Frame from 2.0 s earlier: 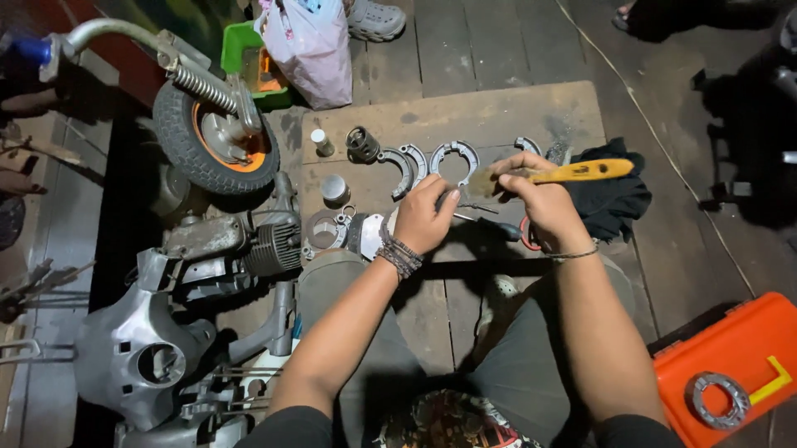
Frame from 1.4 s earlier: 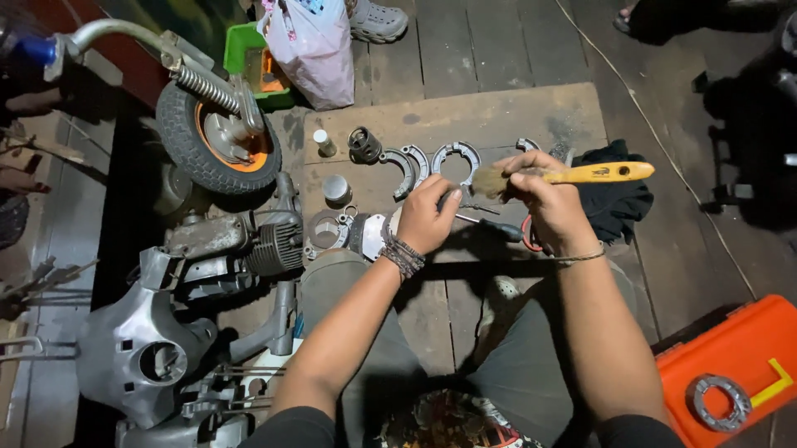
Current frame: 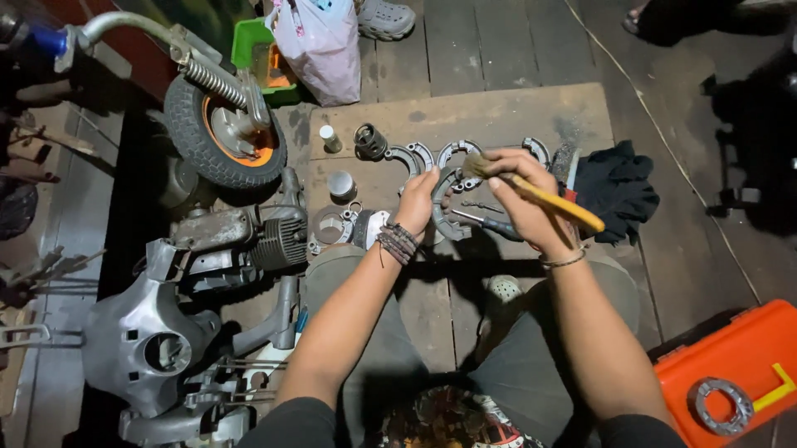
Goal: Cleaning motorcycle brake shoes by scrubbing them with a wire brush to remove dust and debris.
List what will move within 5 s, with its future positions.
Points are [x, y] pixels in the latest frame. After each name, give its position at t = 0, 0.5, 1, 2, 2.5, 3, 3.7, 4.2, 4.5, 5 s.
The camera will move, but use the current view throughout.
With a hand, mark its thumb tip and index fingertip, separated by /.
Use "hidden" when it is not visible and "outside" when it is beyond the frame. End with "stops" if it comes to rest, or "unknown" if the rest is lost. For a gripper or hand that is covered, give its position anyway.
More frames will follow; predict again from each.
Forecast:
yellow-handled brush: [533, 193] [510, 202] [510, 205] [555, 177] [566, 175] [565, 173] [572, 173] stops
curved metal brake shoe: [438, 209] [438, 202] [429, 193] [445, 197] [453, 197] [462, 203] [447, 193] stops
left hand: [433, 168]/[446, 181] [432, 161]/[443, 176] [419, 157]/[434, 170] [453, 181]/[457, 188] [465, 191]/[465, 190] [476, 212]/[471, 193] [479, 211]/[480, 190] [481, 211]/[485, 189] [478, 209]/[479, 187] [479, 198]/[471, 178]
right hand: [490, 178]/[486, 171] [475, 189]/[468, 186] [475, 193]/[466, 191] [501, 176]/[500, 169] [510, 174]/[509, 167] [517, 171]/[511, 161] [518, 173]/[514, 164] [526, 170]/[521, 160] [521, 171]/[517, 162] [518, 168]/[519, 162]

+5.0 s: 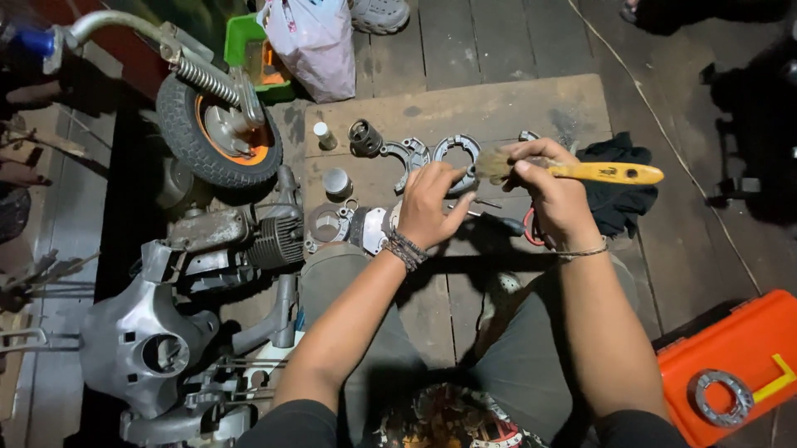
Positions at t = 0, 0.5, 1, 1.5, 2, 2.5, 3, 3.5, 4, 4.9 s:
yellow-handled brush: [570, 171] [567, 174] [545, 178] [541, 193] [555, 183] [534, 190] [510, 196] [561, 172] [564, 164] [578, 160]
left hand: [474, 193]/[466, 173] [466, 186]/[455, 169] [460, 182]/[449, 168] [456, 188]/[451, 179] [453, 183]/[449, 177] [435, 154]/[444, 161] [434, 161]/[442, 169] [449, 179]/[448, 175] [457, 184]/[453, 176] [477, 197]/[482, 175]
right hand: [514, 161]/[515, 156] [509, 164]/[509, 158] [503, 162]/[497, 155] [506, 187]/[485, 184] [510, 189]/[497, 186] [500, 185]/[480, 177] [488, 191]/[470, 187] [505, 178]/[500, 163] [514, 171]/[508, 153] [527, 170]/[523, 154]

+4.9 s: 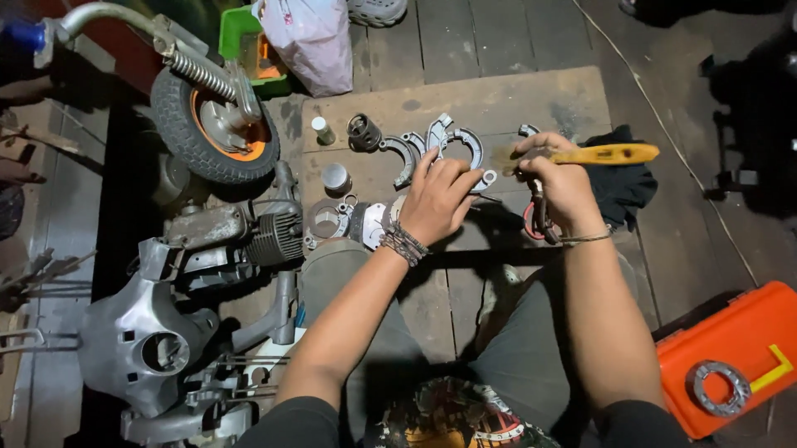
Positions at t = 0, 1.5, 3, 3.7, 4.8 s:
yellow-handled brush: [575, 156] [560, 170] [573, 163] [561, 163] [571, 159]
left hand: [475, 193]/[480, 171] [467, 177]/[458, 155] [472, 187]/[469, 165] [467, 189]/[464, 169] [474, 189]/[471, 168]
right hand: [524, 166]/[521, 150] [504, 173]/[501, 163] [515, 169]/[516, 155] [508, 176]/[505, 162] [520, 162]/[516, 146]

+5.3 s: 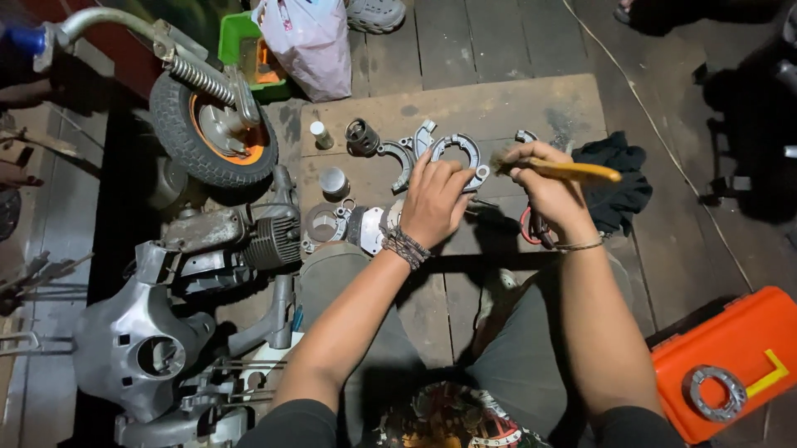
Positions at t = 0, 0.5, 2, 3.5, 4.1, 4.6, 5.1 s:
yellow-handled brush: [557, 169] [548, 170] [560, 167] [542, 170] [514, 178] [527, 175] [555, 173]
curved metal brake shoe: [437, 172] [438, 170] [447, 160] [458, 168] [452, 166] [460, 174] [453, 176]
left hand: [472, 190]/[472, 170] [472, 189]/[476, 165] [430, 154]/[427, 144] [450, 169]/[443, 154] [444, 166]/[439, 151] [450, 169]/[450, 154] [444, 166]/[446, 156]
right hand: [512, 171]/[503, 157] [498, 167]/[490, 162] [517, 149]/[511, 139] [506, 149]/[502, 136] [481, 177]/[471, 163] [487, 165]/[480, 152] [504, 165]/[499, 151]

